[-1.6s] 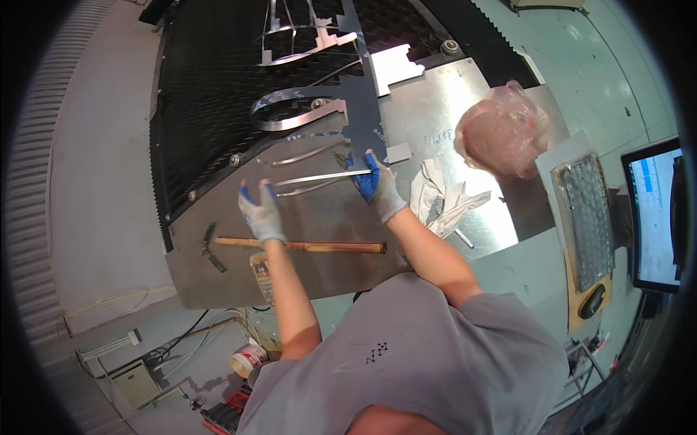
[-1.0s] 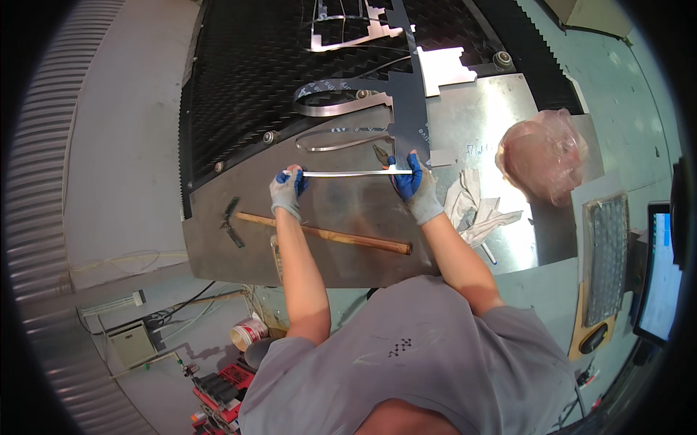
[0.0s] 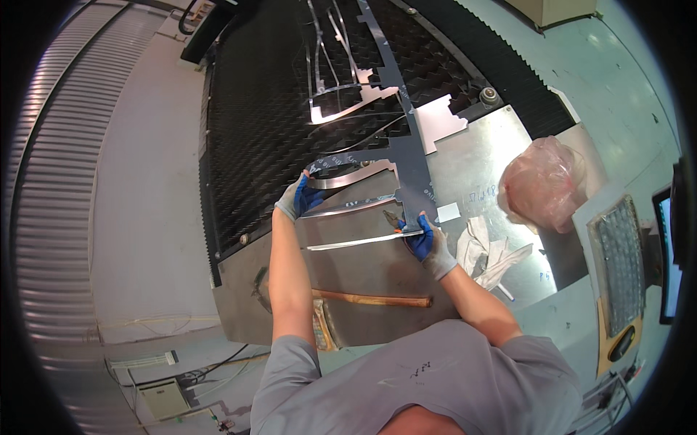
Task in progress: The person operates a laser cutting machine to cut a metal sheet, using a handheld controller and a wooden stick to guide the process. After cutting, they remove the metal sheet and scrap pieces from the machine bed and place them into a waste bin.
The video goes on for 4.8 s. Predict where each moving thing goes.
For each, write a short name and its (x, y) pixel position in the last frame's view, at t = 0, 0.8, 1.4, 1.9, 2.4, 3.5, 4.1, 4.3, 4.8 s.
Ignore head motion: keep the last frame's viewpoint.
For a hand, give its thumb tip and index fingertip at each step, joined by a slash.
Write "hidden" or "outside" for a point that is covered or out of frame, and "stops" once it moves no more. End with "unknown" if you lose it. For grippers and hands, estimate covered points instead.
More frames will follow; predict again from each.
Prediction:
cut metal sheet skeleton: (383, 130) (385, 144) (385, 144) (391, 142) (387, 135) (169, 141) (108, 217) (131, 257) (139, 279)
left hand: (302, 169)/(314, 180) (303, 149)/(308, 154) (304, 141)/(304, 147) (303, 118)/(313, 128) (313, 119)/(311, 127) (144, 131)/(143, 99) (31, 219)/(38, 197) (67, 247)/(63, 219) (234, 389)/(243, 369)
right hand: (424, 212)/(410, 214) (422, 225)/(413, 223) (434, 224)/(419, 222) (436, 226)/(423, 223) (433, 226)/(419, 224) (156, 210)/(186, 197) (425, 255)/(425, 230) (422, 252)/(421, 232) (466, 254)/(469, 235)

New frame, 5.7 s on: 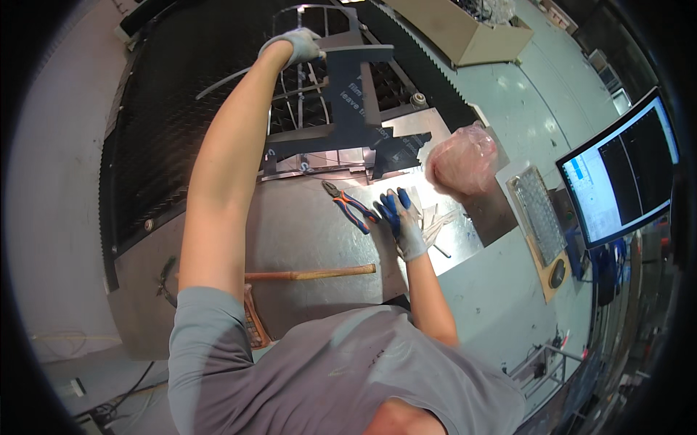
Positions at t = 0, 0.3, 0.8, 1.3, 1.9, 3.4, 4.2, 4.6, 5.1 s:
cut metal sheet skeleton: (343, 109) (348, 118) (358, 117) (347, 116) (345, 85) (254, 36) (349, 91) (370, 105) (359, 119)
left hand: (323, 56)/(319, 44) (320, 61)/(315, 46) (334, 62)/(324, 47) (359, 168)/(379, 150) (340, 138)/(361, 114) (158, 43)/(165, 13) (380, 59)/(365, 38) (397, 138)/(389, 113) (383, 185)/(375, 160)
right hand: (393, 194)/(388, 191) (380, 174)/(373, 179) (373, 161)/(374, 165) (374, 159)/(372, 158) (392, 197)/(382, 190) (398, 220)/(404, 197) (378, 146)/(382, 139) (390, 141)/(397, 139) (383, 150)/(409, 140)

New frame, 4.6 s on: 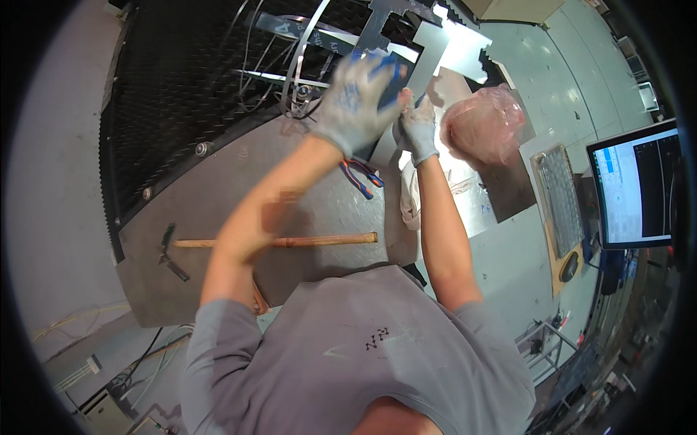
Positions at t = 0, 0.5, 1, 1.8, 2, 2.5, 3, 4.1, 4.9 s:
cut metal sheet skeleton: (376, 54) (365, 69) (371, 77) (364, 80) (368, 72) (375, 63) (375, 54) outside (614, 398)
left hand: (405, 95)/(396, 66) (391, 144)/(383, 116) (395, 136)/(388, 112) (345, 133)/(328, 133) (354, 127)/(344, 132) (364, 112)/(355, 119) (312, 101)/(313, 104) (265, 111)/(299, 101) outside/(609, 375)
right hand: (399, 96)/(409, 94) (392, 104)/(423, 95) (403, 117)/(432, 110) (401, 153)/(393, 152) (406, 146)/(399, 143) (396, 128)/(392, 123) (402, 123)/(398, 125) (424, 116)/(431, 98) (558, 380)/(571, 372)

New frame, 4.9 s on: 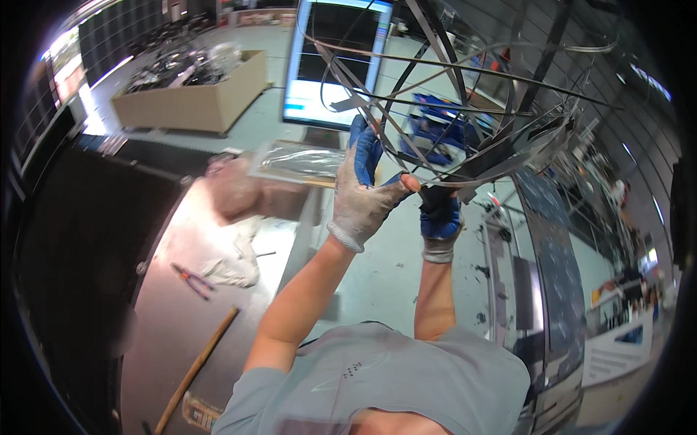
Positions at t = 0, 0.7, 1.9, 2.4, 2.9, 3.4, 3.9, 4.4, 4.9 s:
cut metal sheet skeleton: (463, 109) (528, 214) (471, 135) (418, 113) (374, 88) (329, 87) (282, 89) (262, 76) (331, 26)
left hand: (422, 185)/(375, 122) (471, 199)/(474, 204) (444, 139)/(439, 139) (376, 121)/(367, 128) (344, 107)/(346, 110) (302, 112)/(304, 115) (274, 127)/(276, 126) (247, 101)/(244, 107) (235, 101)/(232, 106)
right hand: (453, 198)/(449, 182) (496, 266)/(503, 260) (465, 173)/(468, 164) (440, 143)/(438, 134) (404, 115)/(400, 108) (361, 102)/(360, 102) (317, 84)/(317, 88) (290, 70)/(289, 75) (326, 38)/(329, 34)

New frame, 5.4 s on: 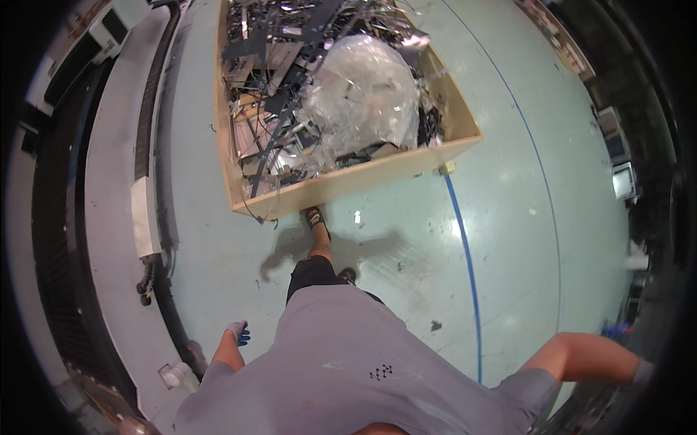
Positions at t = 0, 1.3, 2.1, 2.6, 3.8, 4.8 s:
left hand: (247, 318)/(248, 322) (375, 309)/(381, 305) (280, 409)/(286, 403) (305, 422)/(309, 418) outside outside

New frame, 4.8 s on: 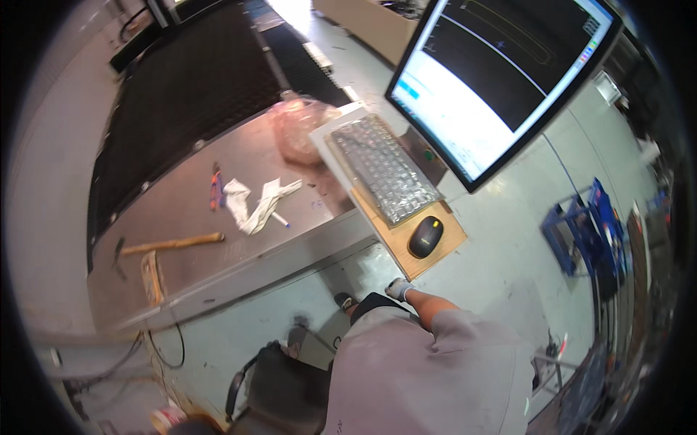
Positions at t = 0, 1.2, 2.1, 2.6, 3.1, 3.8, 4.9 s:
black computer mouse: (426, 237) (430, 227) (428, 228) (427, 229) (432, 230) (432, 228) (446, 230)
left hand: (337, 369)/(343, 375) (231, 312)/(230, 319) (221, 301)/(219, 306) (205, 274)/(211, 273) (92, 331)/(110, 323) (96, 328)/(114, 323) (249, 318)/(253, 323)
right hand: (386, 289)/(392, 293) (431, 221)/(456, 212) (423, 231)/(450, 213) (422, 228)/(450, 214) (427, 230)/(452, 215) (427, 230)/(454, 216) (453, 220)/(485, 215)

